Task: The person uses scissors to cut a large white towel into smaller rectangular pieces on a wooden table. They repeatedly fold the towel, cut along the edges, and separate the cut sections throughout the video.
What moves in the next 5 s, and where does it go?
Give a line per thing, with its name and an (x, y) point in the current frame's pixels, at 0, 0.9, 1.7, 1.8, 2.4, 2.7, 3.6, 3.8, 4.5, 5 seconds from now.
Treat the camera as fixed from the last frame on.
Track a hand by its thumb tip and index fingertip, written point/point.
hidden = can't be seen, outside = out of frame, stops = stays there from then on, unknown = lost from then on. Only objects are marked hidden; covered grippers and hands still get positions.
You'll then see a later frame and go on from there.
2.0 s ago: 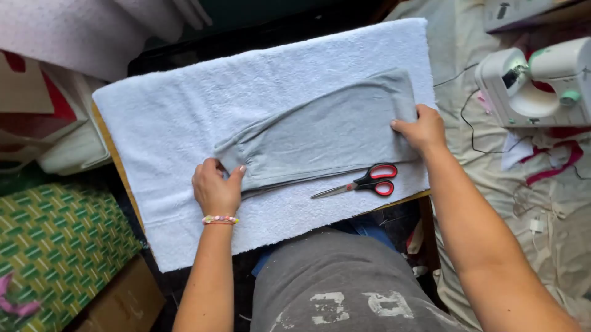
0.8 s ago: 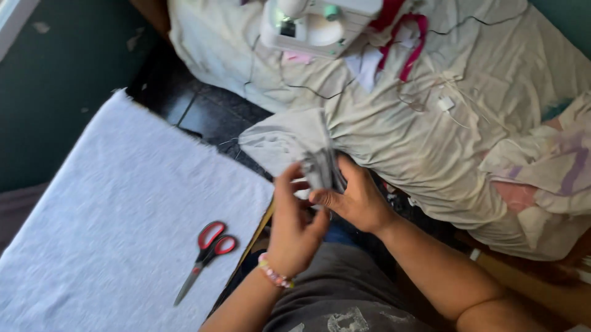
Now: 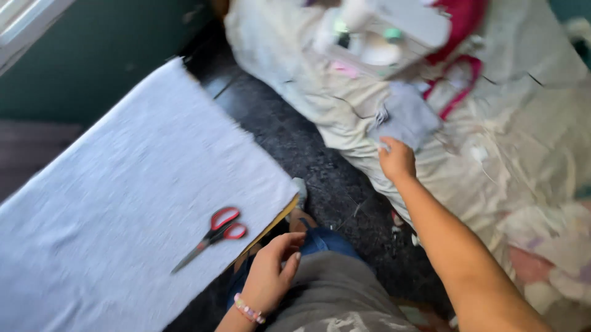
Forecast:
folded grey cloth: (406, 115) (363, 143) stops
red and black scissors: (209, 240) (219, 206) (169, 155) (158, 160) (137, 203) (186, 277) (218, 320) (210, 315) (200, 301) (199, 301)
large white towel: (134, 217) (134, 217) (123, 210) (110, 218) (31, 311) stops
left hand: (296, 257)/(305, 237) (119, 315)/(60, 301) (138, 293)/(81, 277) (132, 293)/(80, 274) (108, 323)/(40, 326) (115, 331)/(50, 321) outside/(147, 306) outside/(145, 305) outside/(145, 312) outside/(145, 312)
right hand: (380, 148)/(381, 137) (238, 203)/(233, 195) (185, 177)/(186, 142) (177, 178)/(176, 147) (167, 216)/(149, 188) (198, 303)/(192, 275) outside outside outside/(203, 322) (191, 331)/(202, 329)

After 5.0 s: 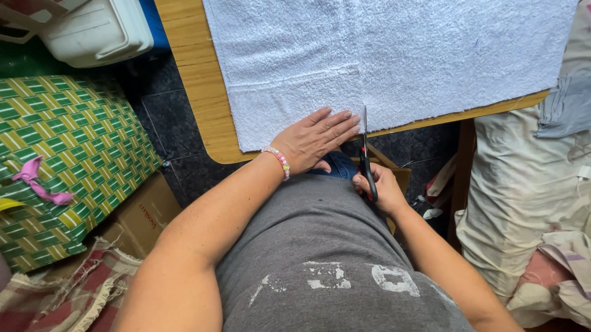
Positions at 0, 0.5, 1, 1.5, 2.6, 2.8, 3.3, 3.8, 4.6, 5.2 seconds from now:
red and black scissors: (365, 153) (367, 146) (368, 138) (368, 130) (370, 115) (371, 115) (367, 106) (368, 103) (404, 91) (403, 69)
left hand: (333, 178)/(358, 128) (332, 181)/(358, 127) (332, 182)/(358, 129) (332, 182)/(358, 129) (330, 182)/(357, 128) (330, 181)/(358, 129) (330, 180)/(356, 129) (331, 181)/(357, 129) (339, 170)/(363, 113) (343, 163)/(361, 106)
right hand: (350, 176)/(355, 180) (352, 169)/(358, 176) (351, 162)/(359, 170) (353, 154)/(363, 167) (354, 140)/(365, 159) (354, 142)/(369, 157) (349, 132)/(363, 147) (350, 127)/(363, 144) (415, 124)/(433, 116) (430, 95)/(450, 68)

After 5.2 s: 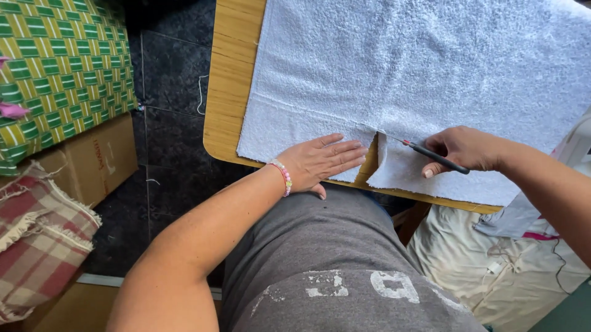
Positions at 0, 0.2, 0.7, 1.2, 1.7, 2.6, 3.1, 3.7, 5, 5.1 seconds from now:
red and black scissors: (409, 144) (410, 143) (411, 139) (404, 140) (405, 136) (390, 133) (383, 132) (373, 129) (351, 124) (350, 124)
right hand: (421, 177)/(446, 163) (423, 174)/(449, 160) (422, 169)/(448, 155) (416, 173)/(436, 159) (416, 167)/(439, 155) (402, 168)/(421, 151) (393, 167)/(411, 150) (382, 164)/(392, 147) (356, 162)/(384, 146) (356, 162)/(382, 147)

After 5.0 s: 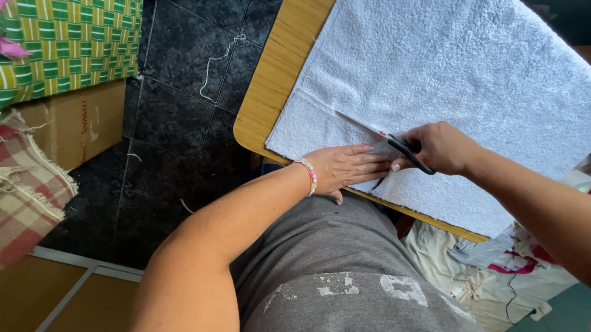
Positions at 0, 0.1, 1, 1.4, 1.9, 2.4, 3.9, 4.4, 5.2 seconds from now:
red and black scissors: (386, 136) (385, 136) (370, 127) (362, 123) (353, 117) (346, 115) (329, 104) (471, 142) (411, 134)
white rectangular towel piece: hidden hidden hidden hidden hidden hidden (336, 142) (336, 142) (295, 121)
left hand: (336, 205)/(387, 173) (336, 205)/(387, 173) (336, 204)/(386, 173) (337, 202)/(388, 173) (337, 201)/(386, 172) (338, 201)/(387, 174) (336, 204)/(387, 173) (307, 130)/(307, 90) (254, 101)/(255, 72)
right hand: (386, 174)/(414, 163) (386, 174)/(411, 164) (373, 163)/(397, 154) (363, 157)/(388, 147) (356, 151)/(380, 143) (349, 147)/(374, 142) (338, 134)/(358, 133) (431, 154)/(470, 145) (381, 140)/(433, 139)

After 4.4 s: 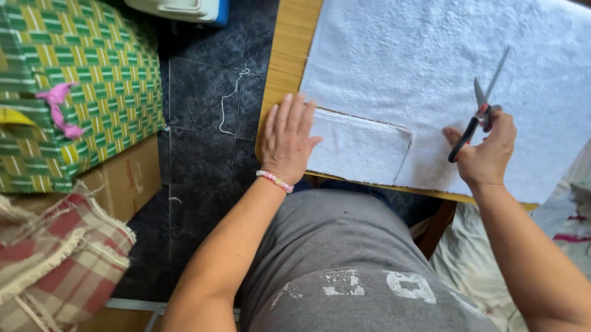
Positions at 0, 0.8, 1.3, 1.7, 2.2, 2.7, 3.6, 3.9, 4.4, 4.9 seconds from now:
red and black scissors: (483, 111) (421, 118) (380, 102) (377, 100) (404, 106) (502, 115) (489, 126) (487, 126) (472, 144) (479, 144)
white rectangular towel piece: (356, 146) (309, 133) (304, 130) (305, 131) (314, 130) (385, 141) (397, 147) (397, 148) (400, 149) (403, 149)
white rectangular towel piece: hidden hidden hidden hidden (297, 125) (297, 125) (320, 134) (397, 79) (395, 61) (395, 61)
left hand: (321, 138)/(313, 103) (268, 124)/(264, 99) (256, 123)/(253, 109) (257, 121)/(256, 116) (262, 126)/(255, 126) (350, 117)/(350, 109) (285, 128)/(277, 127) (388, 53)/(391, 38) (370, 140)/(357, 142) (369, 143)/(353, 141)
right hand: (446, 131)/(484, 114) (393, 130)/(444, 118) (366, 131)/(377, 128) (370, 133)/(376, 126) (374, 137)/(383, 131) (452, 150)/(467, 140) (457, 152)/(480, 152) (455, 153)/(478, 152) (445, 172)/(463, 174) (452, 175)/(465, 170)

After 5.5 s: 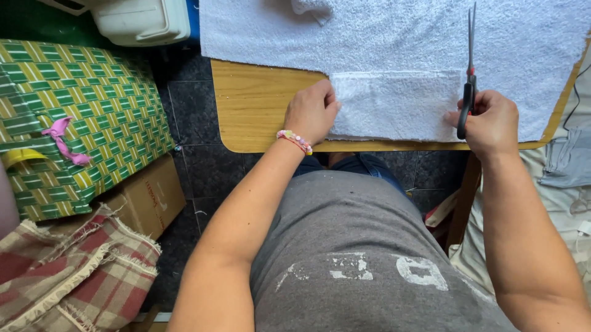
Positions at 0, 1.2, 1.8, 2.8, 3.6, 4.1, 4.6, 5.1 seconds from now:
red and black scissors: (471, 75) (459, 82) (465, 77) (465, 77) (463, 83) (462, 81) (492, 147) (439, 189)
left hand: (336, 105)/(329, 107) (334, 108)/(319, 112) (340, 87)/(332, 82) (336, 81)/(334, 78) (386, 130)/(404, 100) (383, 137)/(406, 96) (394, 170)/(434, 126) (409, 95)/(424, 76)
right hand: (446, 117)/(459, 107) (437, 121)/(453, 117) (442, 112)/(455, 108) (441, 111)/(455, 106) (443, 116)/(455, 109) (445, 115)/(457, 108) (460, 171)/(463, 162) (423, 211)/(425, 209)

